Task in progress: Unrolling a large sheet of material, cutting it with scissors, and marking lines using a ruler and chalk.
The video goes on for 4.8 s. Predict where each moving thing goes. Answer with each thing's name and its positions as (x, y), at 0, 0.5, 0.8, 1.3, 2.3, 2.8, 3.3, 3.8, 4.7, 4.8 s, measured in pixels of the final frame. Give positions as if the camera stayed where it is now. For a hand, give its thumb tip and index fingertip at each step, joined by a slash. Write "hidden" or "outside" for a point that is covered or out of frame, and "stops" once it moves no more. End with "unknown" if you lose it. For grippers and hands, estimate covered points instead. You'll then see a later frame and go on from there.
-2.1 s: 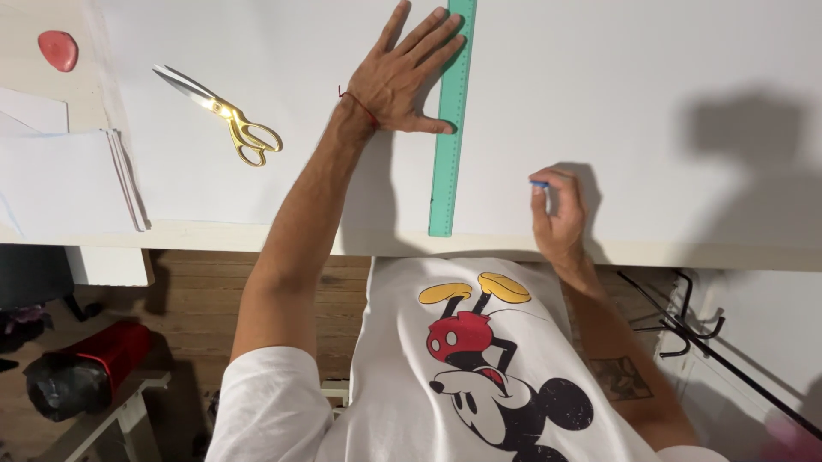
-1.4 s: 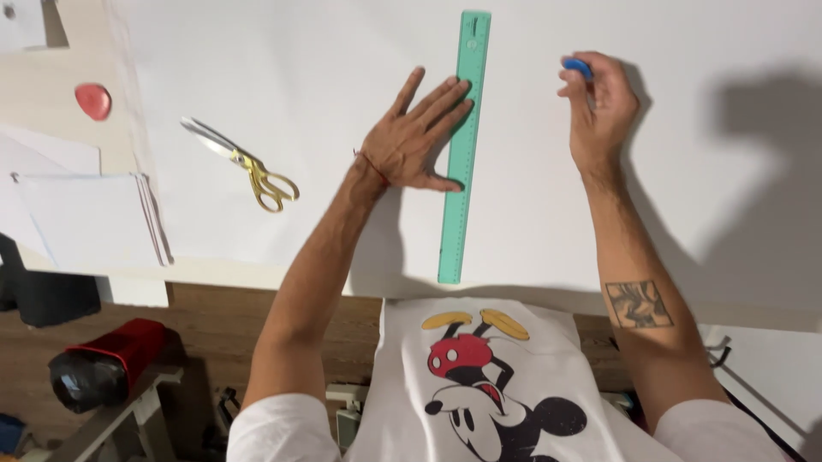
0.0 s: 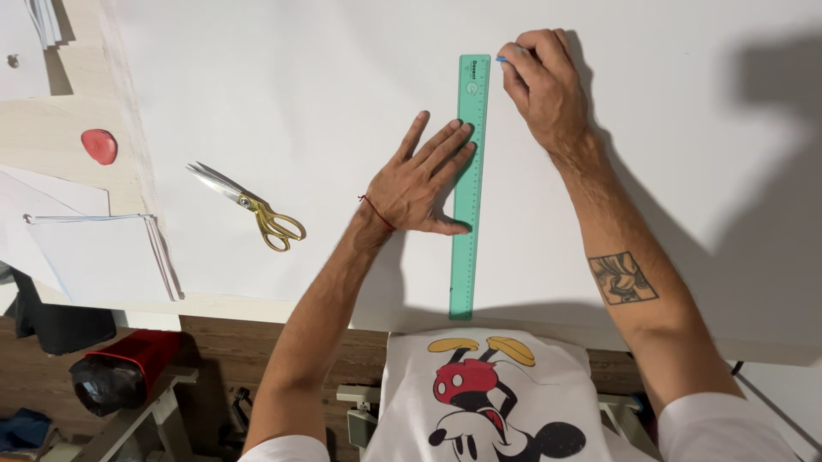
blue tailor's chalk: (502, 58) (502, 61) (500, 60) (548, 34) (542, 37) (510, 40) (502, 42) (501, 41) (575, 193) (566, 236)
left hand: (474, 235)/(474, 143) (470, 239)/(473, 146) (469, 237)/(471, 142) (474, 222)/(477, 126) (475, 225)/(479, 128) (476, 224)/(479, 128) (474, 226)/(472, 129) (471, 225)/(471, 128) (310, 223)/(287, 209) (308, 223)/(292, 211)
right hand: (509, 55)/(503, 54) (514, 57)/(503, 60) (512, 56)/(501, 58) (543, 31)/(538, 28) (537, 35)/(530, 28) (516, 41)/(507, 33) (515, 36)/(503, 36) (518, 30)/(504, 37) (570, 191)/(571, 190) (560, 236)/(559, 231)

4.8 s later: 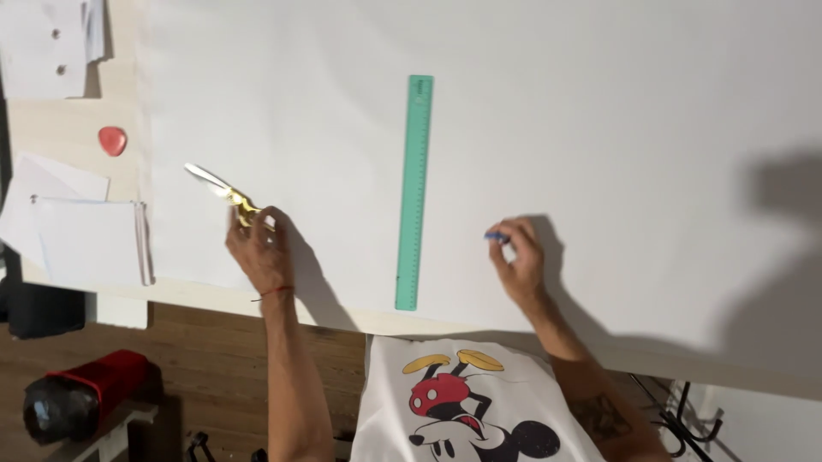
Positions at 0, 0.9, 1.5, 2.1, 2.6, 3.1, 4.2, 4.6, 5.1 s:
green ruler: (414, 193) (414, 193) (308, 195) (303, 203) (299, 182) (293, 170) (295, 155) stops
gold-handled scissors: (238, 199) (580, 240) stops
blue tailor's chalk: (496, 236) (610, 271) (397, 296) (388, 296) (375, 168) (333, 73) stops
left hand: (281, 222)/(267, 207) (550, 294)/(553, 256) (321, 266)/(333, 192) (304, 254)/(321, 174) (305, 254)/(319, 175) (303, 247)/(314, 173) (306, 232)/(316, 164) stops
right hand: (490, 236)/(491, 232) (604, 267)/(608, 262) (397, 296)/(397, 290) (385, 292)/(385, 288) (371, 171)/(377, 161) (337, 73)/(331, 69) stops

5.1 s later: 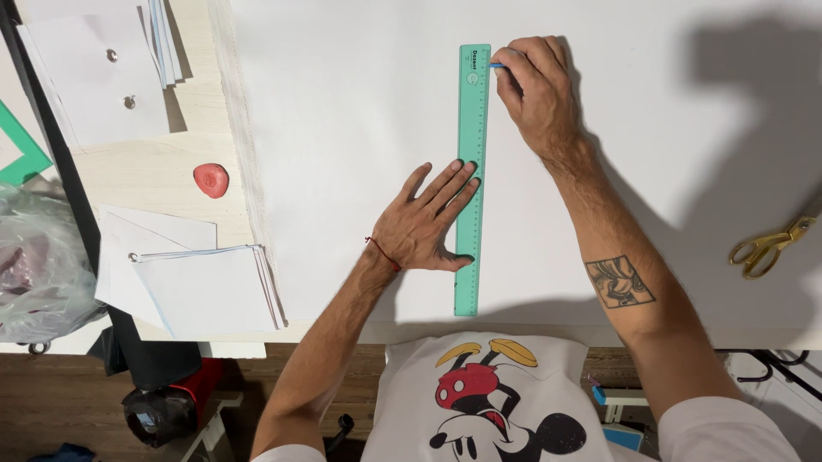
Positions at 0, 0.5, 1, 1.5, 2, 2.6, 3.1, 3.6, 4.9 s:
green ruler: (470, 181) (468, 185) (468, 180) (435, 203) (436, 200) (393, 211) (375, 216) (372, 229) (359, 203)
blue tailor's chalk: (497, 65) (504, 46) (498, 48) (494, 50) (494, 46) (598, 102) (431, 340) hidden (420, 165)
left hand: (479, 263)/(477, 180) (476, 264)/(475, 181) (475, 265)/(475, 181) (460, 278)/(440, 198) (459, 277)/(441, 198) (416, 284)/(399, 202) (390, 291)/(381, 208) (376, 293)/(378, 205) (361, 290)/(368, 199)
right hand: (505, 63)/(495, 60) (503, 43)/(499, 39) (504, 48)/(496, 43) (509, 45)/(495, 43) (508, 45)/(493, 45) (585, 102)/(583, 101) (434, 339)/(429, 334) (400, 348)/(400, 344) (413, 169)/(414, 161)

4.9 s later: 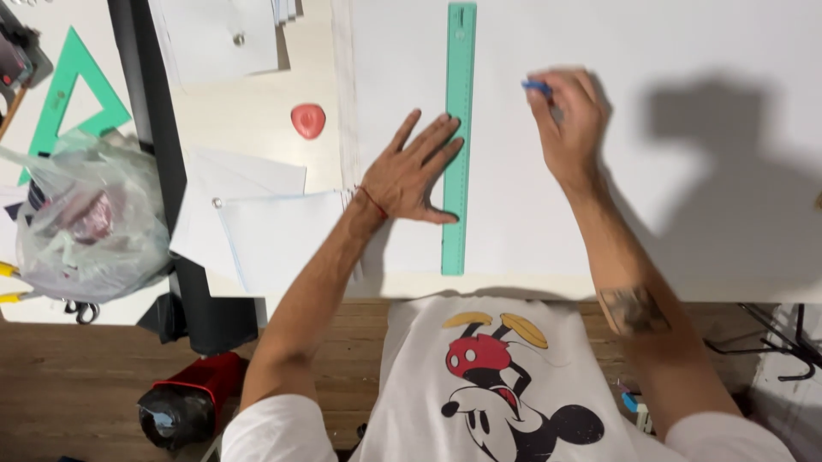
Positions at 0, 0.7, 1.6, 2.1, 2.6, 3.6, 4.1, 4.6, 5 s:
green ruler: (457, 139) (454, 134) (455, 114) (454, 114) (440, 122) (428, 130) (448, 163) (502, 223) (492, 210)
blue tailor's chalk: (537, 86) (480, 6) (479, 6) outside outside outside (589, 155) (783, 267) outside
left hand: (457, 226)/(462, 138) (460, 222)/(459, 138) (461, 195)/(459, 123) (461, 195)/(458, 124) (454, 196)/(444, 126) (448, 206)/(432, 135) (478, 227)/(455, 159) (483, 216)/(490, 193) (481, 219)/(478, 204)
right hand: (530, 89)/(529, 83) (485, 3)/outside (485, 4)/outside outside outside outside (582, 147)/(582, 143) (781, 263)/(783, 256) outside

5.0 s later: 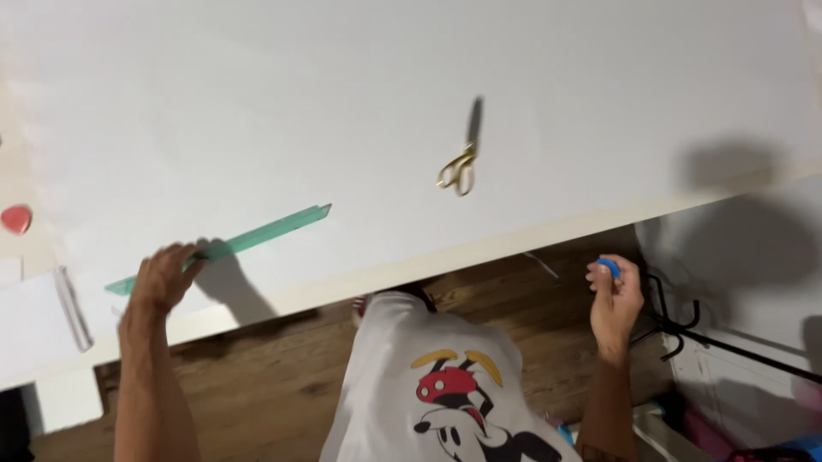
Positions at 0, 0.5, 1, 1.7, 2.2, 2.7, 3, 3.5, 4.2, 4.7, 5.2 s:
green ruler: (220, 249) (561, 89) (678, 21) outside outside stops
blue tailor's chalk: (609, 267) (714, 161) (746, 38) outside outside outside outside outside outside hidden hidden
left hand: (204, 258)/(205, 247) (544, 101)/(556, 84) (671, 34)/(679, 12) (703, 33)/outside (711, 25)/outside (705, 30)/outside (703, 31)/outside (705, 27)/outside (701, 29)/outside (697, 32)/(669, 2) (700, 29)/outside
right hand: (603, 265)/(602, 255) (711, 157)/(707, 152) (743, 34)/(741, 31) outside outside outside outside outside outside outside (635, 2)/(638, 3)

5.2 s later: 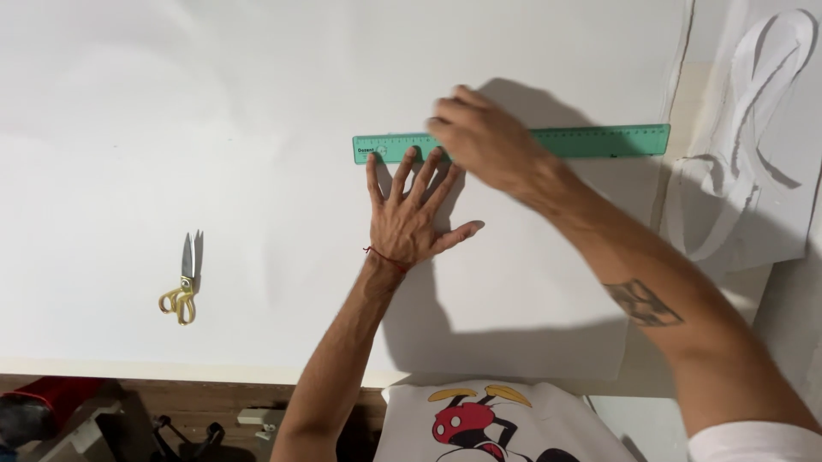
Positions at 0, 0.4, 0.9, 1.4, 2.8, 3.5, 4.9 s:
green ruler: (511, 144) (507, 147) (481, 180) (335, 191) (296, 158) (296, 160) (286, 160)
blue tailor's chalk: hidden hidden (784, 177) (440, 221) (398, 195) (397, 197) (382, 132)
left hand: (480, 224)/(461, 167) (485, 227)/(461, 162) (463, 247)/(438, 192) (325, 256)/(300, 202) (292, 229)/(262, 173) (293, 229)/(264, 173) (287, 227)/(255, 172)
right hand: (441, 140)/(447, 140) (651, 127)/(643, 136) (768, 167)/(775, 162) (438, 216)/(440, 213) (396, 195)/(399, 191) (393, 195)/(398, 191) (380, 142)/(373, 140)

